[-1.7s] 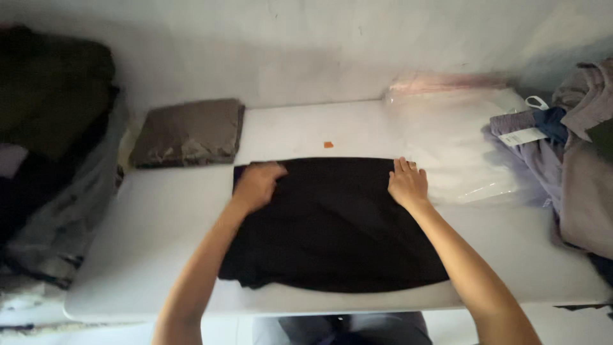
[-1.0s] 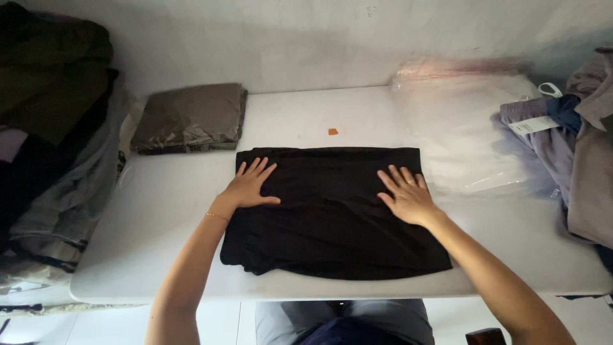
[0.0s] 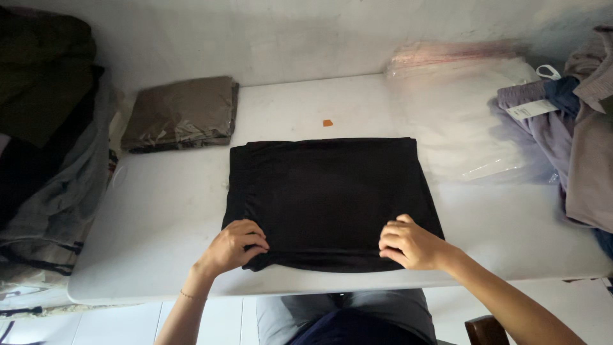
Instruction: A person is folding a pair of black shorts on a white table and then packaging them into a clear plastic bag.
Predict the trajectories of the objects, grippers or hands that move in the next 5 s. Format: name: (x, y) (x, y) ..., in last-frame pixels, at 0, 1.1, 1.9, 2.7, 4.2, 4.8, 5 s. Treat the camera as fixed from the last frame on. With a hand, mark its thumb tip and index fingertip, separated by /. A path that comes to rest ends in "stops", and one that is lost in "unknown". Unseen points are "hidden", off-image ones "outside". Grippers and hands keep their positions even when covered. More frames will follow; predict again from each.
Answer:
black shorts: (330, 205) (329, 206) (323, 205) (323, 208) (323, 166) (324, 190) (326, 202)
left hand: (266, 249)/(265, 247) (247, 260)/(249, 258) (337, 259)/(354, 257) (331, 277)/(335, 251) (222, 130)/(223, 132) (246, 239)/(250, 239) (248, 253)/(252, 251)
right hand: (379, 254)/(387, 253) (443, 258)/(438, 259) (402, 159)/(421, 171) (340, 144)/(342, 129) (408, 118)/(415, 111) (403, 225)/(403, 222) (405, 237)/(406, 234)

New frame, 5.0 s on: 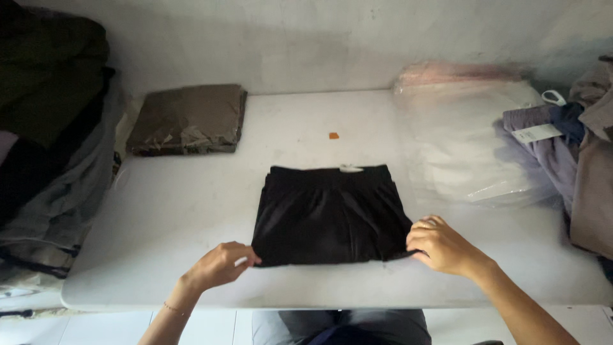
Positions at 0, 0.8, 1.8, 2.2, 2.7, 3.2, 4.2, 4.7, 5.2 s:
left hand: (251, 265)/(255, 264) (274, 182)/(271, 175) (318, 194)/(316, 190) (317, 194)/(317, 188) (299, 182)/(301, 171) (283, 182)/(269, 164) (256, 263)/(247, 243) (318, 230)/(312, 202) (317, 224)/(310, 199)
right hand: (410, 256)/(411, 254) (376, 180)/(384, 171) (341, 176)/(337, 172) (335, 193)/(336, 187) (363, 178)/(355, 165) (379, 184)/(385, 166) (428, 255)/(430, 260) (371, 234)/(369, 201) (470, 215)/(461, 176)

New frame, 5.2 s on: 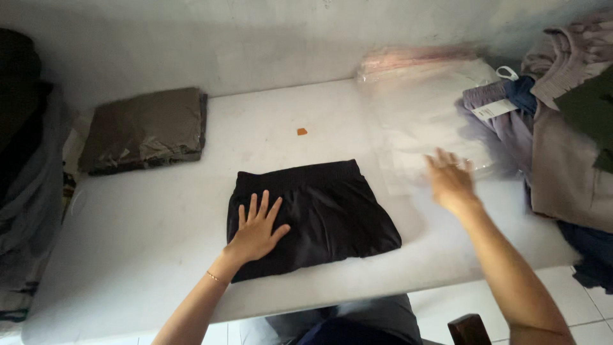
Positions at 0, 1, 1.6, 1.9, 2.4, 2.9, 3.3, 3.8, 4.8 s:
clear plastic bag: hidden (371, 173) (309, 196) (304, 195) (282, 198) (275, 204) (267, 203) (261, 206) (216, 175)
left hand: (290, 225)/(281, 200) (332, 185)/(323, 171) (270, 196)/(263, 188) (249, 183)/(225, 159) (280, 255)/(290, 199) (267, 209)/(268, 207) (334, 228)/(325, 193) (305, 204)/(310, 202) (229, 204)/(227, 190)
right hand: (439, 195)/(427, 158) (322, 254)/(315, 225) (353, 194)/(348, 178) (352, 184)/(347, 169) (367, 165)/(363, 156) (355, 191)/(362, 177) (351, 192)/(350, 190) (340, 194)/(352, 162) (313, 165)/(309, 164)

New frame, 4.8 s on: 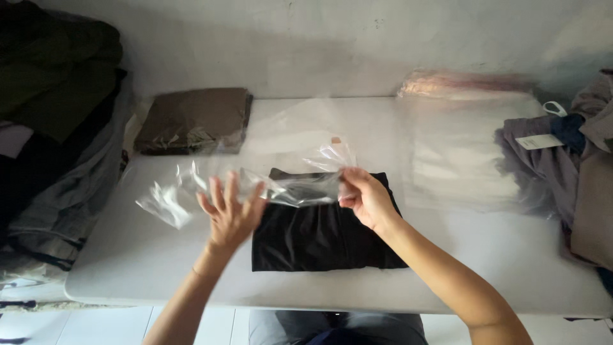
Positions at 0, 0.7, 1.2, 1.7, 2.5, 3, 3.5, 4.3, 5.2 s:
clear plastic bag: (257, 168) (286, 166) (277, 189) (273, 189) (278, 185) (236, 160) (214, 206) (194, 225) (182, 250)
left hand: (264, 197)/(265, 182) (294, 224)/(290, 198) (282, 203)/(282, 201) (305, 220)/(303, 206) (303, 214)/(299, 212) (241, 190)/(249, 177) (175, 230)/(180, 185) (170, 238)/(135, 221) (290, 278)/(279, 272)
right hand: (347, 172)/(343, 170) (337, 188)/(340, 188) (332, 211)/(330, 212) (324, 222)/(321, 219) (333, 199)/(330, 201) (275, 173)/(280, 176) (283, 250)/(293, 249) (291, 208)/(293, 202) (372, 220)/(381, 214)

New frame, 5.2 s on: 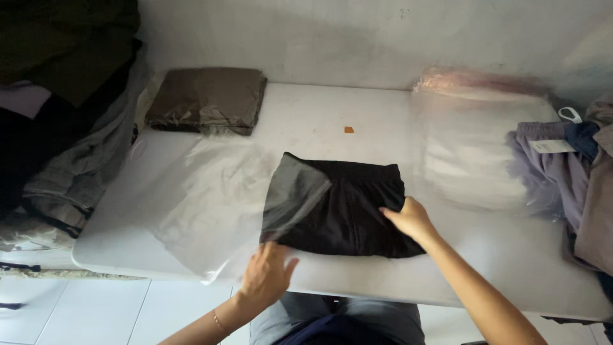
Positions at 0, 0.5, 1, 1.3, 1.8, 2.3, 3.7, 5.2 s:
black shorts: (342, 208) (356, 212) (371, 205) (372, 202) (377, 202) (419, 185) (358, 211) (326, 200)
clear plastic bag: (235, 203) (235, 203) (235, 203) (235, 203) (246, 208) (301, 202) (315, 187) (329, 190)
left hand: (296, 260)/(285, 253) (306, 218)/(283, 218) (376, 229)/(378, 216) (389, 270)/(393, 244) (289, 232)/(289, 224) (356, 211)/(350, 207) (363, 267)/(350, 235) (375, 285)/(369, 245)
right hand: (381, 210)/(389, 205) (399, 212)/(412, 202) (358, 181)/(374, 198) (354, 203)/(374, 194) (385, 197)/(394, 191) (445, 181)/(445, 177) (373, 194)/(351, 190) (336, 194)/(318, 177)

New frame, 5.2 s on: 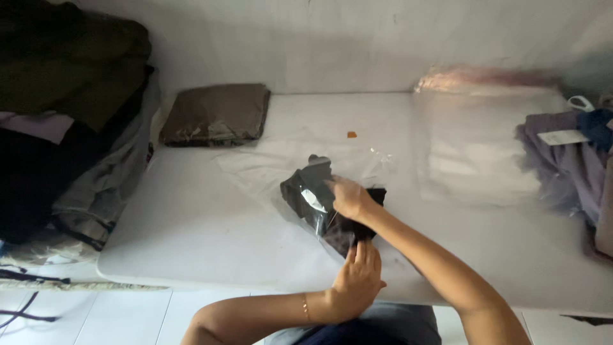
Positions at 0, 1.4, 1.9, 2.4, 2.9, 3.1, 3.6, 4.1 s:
black shorts: (330, 203) (308, 194) (318, 197) (318, 196) (293, 183) (295, 184) (294, 186) (292, 180)
left hand: (383, 285)/(374, 246) (349, 222)/(363, 209) (375, 247)/(377, 245) (422, 309)/(406, 262) (418, 309)/(408, 266) (401, 265)/(404, 251) (361, 204)/(362, 204) (378, 231)/(376, 193)
right hand: (340, 196)/(321, 181) (326, 179)/(316, 161) (336, 194)/(329, 182) (350, 228)/(353, 192) (325, 206)/(320, 177) (329, 205)/(324, 182) (303, 174)/(294, 160) (309, 172)/(299, 162)

